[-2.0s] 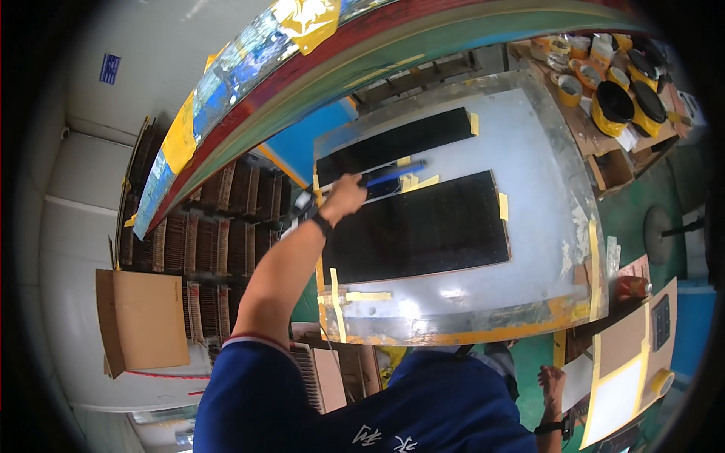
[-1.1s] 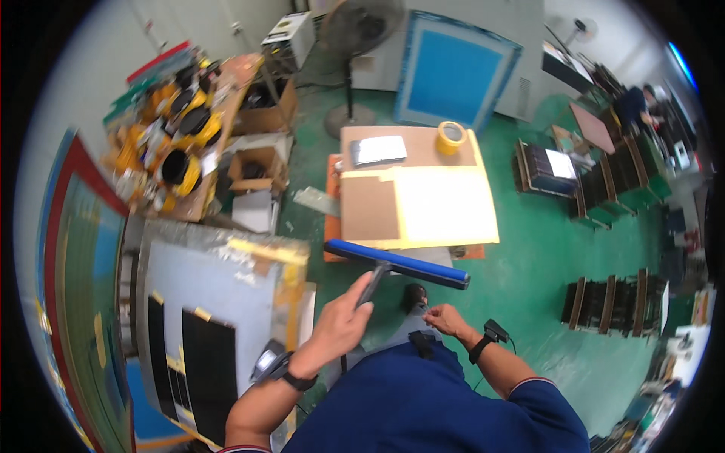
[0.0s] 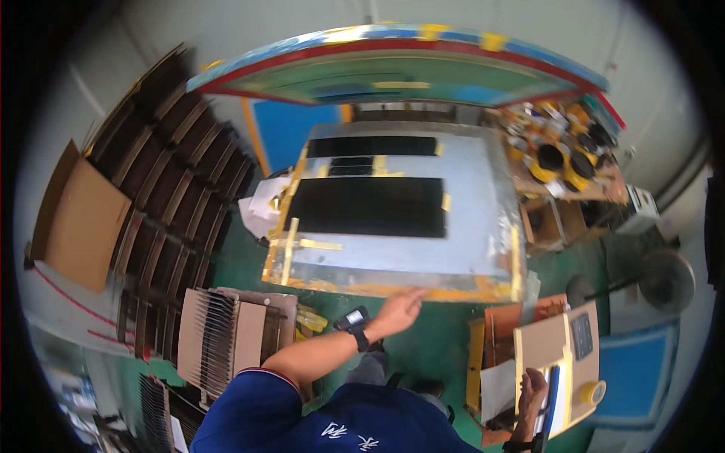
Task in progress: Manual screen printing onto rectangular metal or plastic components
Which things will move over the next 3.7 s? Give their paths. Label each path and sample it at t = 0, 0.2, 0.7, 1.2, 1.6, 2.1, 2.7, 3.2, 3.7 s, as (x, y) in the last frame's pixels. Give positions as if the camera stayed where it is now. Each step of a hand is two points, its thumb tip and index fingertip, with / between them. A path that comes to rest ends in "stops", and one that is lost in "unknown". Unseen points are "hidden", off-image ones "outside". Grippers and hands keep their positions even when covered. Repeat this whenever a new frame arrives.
yellow-taped printing screen frame: (397, 70) (397, 70) (397, 70) (397, 70) (397, 70) (380, 115) (360, 177) stops
metal squeegee with red blade: hidden hidden hidden (357, 87) (357, 87) (357, 87) (357, 87) (353, 114) (329, 168)
left hand: (416, 305)/(425, 293) (352, 250)/(355, 235) (331, 202)/(327, 190) (339, 192)/(335, 187) (330, 207)/(320, 195) (313, 215)/(311, 199) (301, 265)/(306, 270) (303, 274)/(306, 277) (302, 263)/(308, 269)
right hand: (524, 378)/(525, 374) (491, 331)/(493, 325) (415, 233)/(415, 221) (404, 195)/(400, 185) (414, 161)/(414, 146) unknown

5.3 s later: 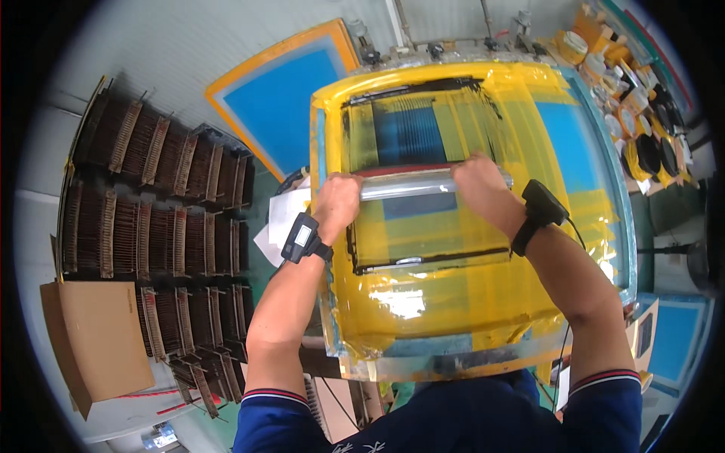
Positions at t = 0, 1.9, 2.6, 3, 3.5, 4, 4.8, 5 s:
yellow-taped printing screen frame: (464, 215) (362, 240) (425, 222) stops
metal squeegee with red blade: (408, 183) (405, 44) (405, 44) (405, 44) (405, 44) hidden hidden hidden
small black rectangular panel: (419, 204) (419, 204) (419, 204) (420, 206) (421, 208) (358, 377) outside outside
left hand: (349, 191)/(358, 183) (346, 307)/(347, 295) (369, 199)/(369, 195) (372, 190)/(375, 191) (378, 198)/(383, 198) (323, 382)/(318, 360) outside outside
right hand: (465, 183)/(466, 185) (685, 293)/(699, 169) unknown

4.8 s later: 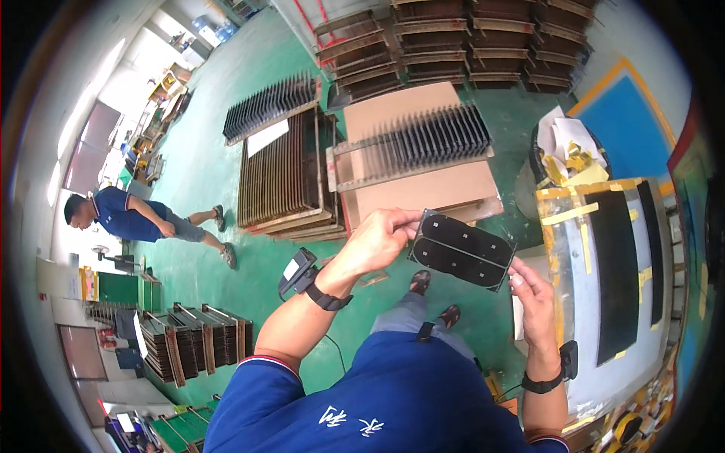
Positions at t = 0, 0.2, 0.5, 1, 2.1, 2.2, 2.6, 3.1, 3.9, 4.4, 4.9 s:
small black rectangular panel: (462, 250) (433, 249) (386, 235) (359, 233) (358, 169) (359, 171) (361, 166) hidden hidden hidden hidden
left hand: (401, 233)/(422, 218) (368, 235)/(391, 217) (329, 223)/(349, 206) (316, 219)/(329, 207) (340, 154)/(352, 142) (342, 155)/(355, 143) (345, 153)/(358, 142) (338, 170)/(345, 161) (490, 385)/(501, 386) (506, 414)/(513, 415) (514, 451)/(523, 445)
right hand: (514, 278)/(511, 260) (486, 279)/(490, 255) (441, 263)/(449, 240) (397, 259)/(407, 243) (348, 219)/(370, 194) (348, 221)/(370, 196) (351, 217)/(371, 194) (397, 248)/(406, 236) outside outside outside

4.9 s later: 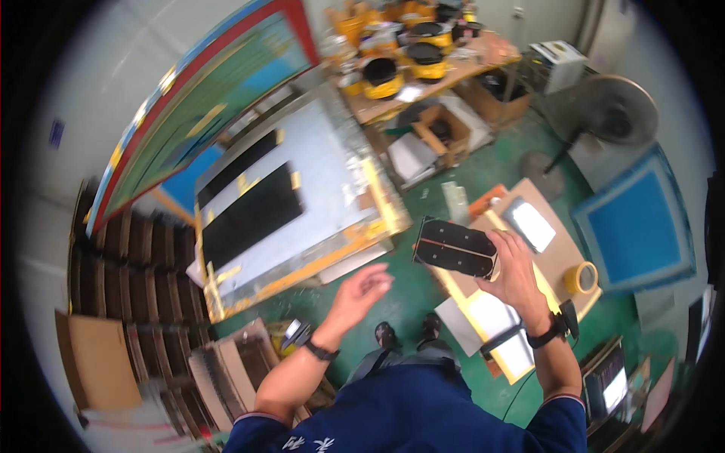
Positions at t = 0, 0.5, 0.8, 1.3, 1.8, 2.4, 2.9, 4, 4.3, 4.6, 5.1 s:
small black rectangular panel: (455, 248) (282, 273) (239, 268) (222, 247) (219, 228) (215, 225) (224, 196) stops
left hand: (385, 286)/(386, 269) (275, 285)/(282, 285) (242, 280)/(247, 279) (227, 265)/(233, 263) (220, 252)/(226, 247) (215, 241)/(219, 239) (217, 234)/(215, 227) (218, 228)/(213, 215) (219, 228)/(214, 216) stops
right hand: (483, 277)/(491, 232) (338, 289)/(314, 233) (280, 276)/(252, 232) (255, 244)/(232, 213) (233, 226)/(237, 230) (244, 232)/(223, 201) (249, 198)/(236, 177) (252, 199)/(238, 180) stops

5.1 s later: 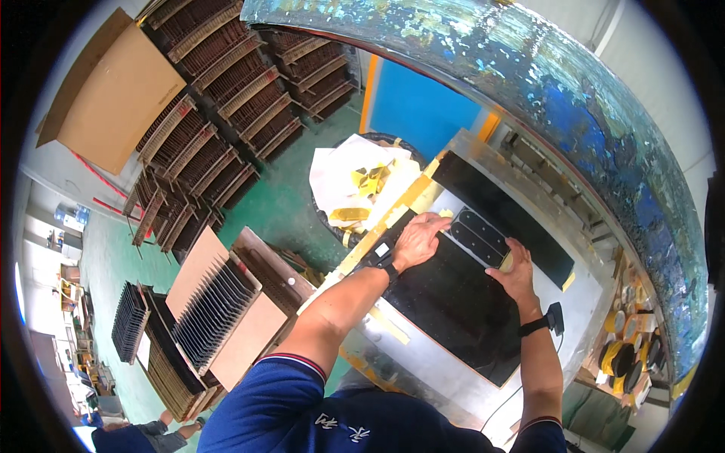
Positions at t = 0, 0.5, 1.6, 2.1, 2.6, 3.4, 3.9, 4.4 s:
small black rectangular panel: (479, 238) (477, 238) (472, 245) (482, 247) (494, 250) hidden hidden hidden
left hand: (430, 238)/(446, 221) (430, 237)/(445, 220) (433, 238)/(447, 222) (422, 238)/(426, 229) (430, 298)/(453, 286) (513, 447)/(521, 447) (512, 423)/(527, 420) (512, 428)/(520, 423)
right hand: (488, 274)/(507, 243) (490, 272)/(508, 240) (488, 273)/(502, 272) (492, 278)/(504, 263) (450, 414)/(466, 406) outside outside outside

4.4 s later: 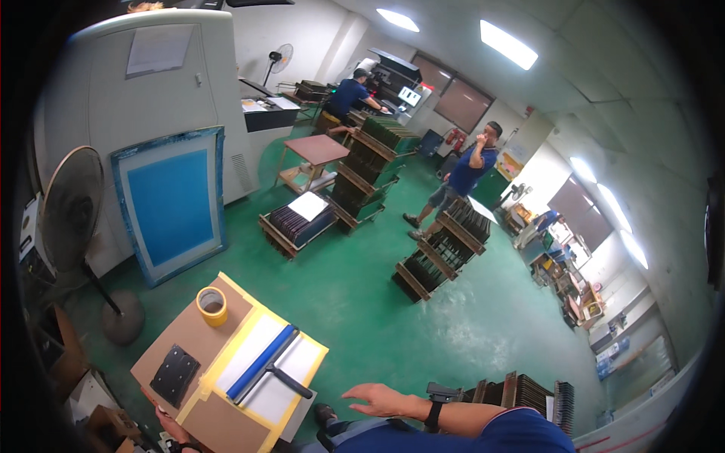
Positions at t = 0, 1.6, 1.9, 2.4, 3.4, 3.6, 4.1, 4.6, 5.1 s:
bottle of amber drink: hidden (448, 363) (464, 365) (457, 366) (450, 368) (449, 364) (453, 364) (487, 356) (575, 341)
white bottle cap: hidden (457, 350) (474, 355) (467, 353) (457, 357) (472, 353) (476, 354) (497, 338) (487, 352)
left hand: (169, 406)/(157, 402) (449, 375)/(437, 354) (464, 380)/(457, 354) (459, 378)/(445, 354) (453, 380)/(439, 357) (457, 376)/(447, 354) (457, 374)/(448, 350) (488, 374)/(491, 336) (568, 337)/(572, 315)
right hand: (353, 407)/(343, 396) (454, 357)/(462, 354) (473, 359)/(475, 350) (467, 362)/(471, 355) (463, 368)/(456, 356) (472, 358)/(466, 347) (483, 359)/(477, 353) (502, 347)/(491, 331) (493, 357)/(481, 344)

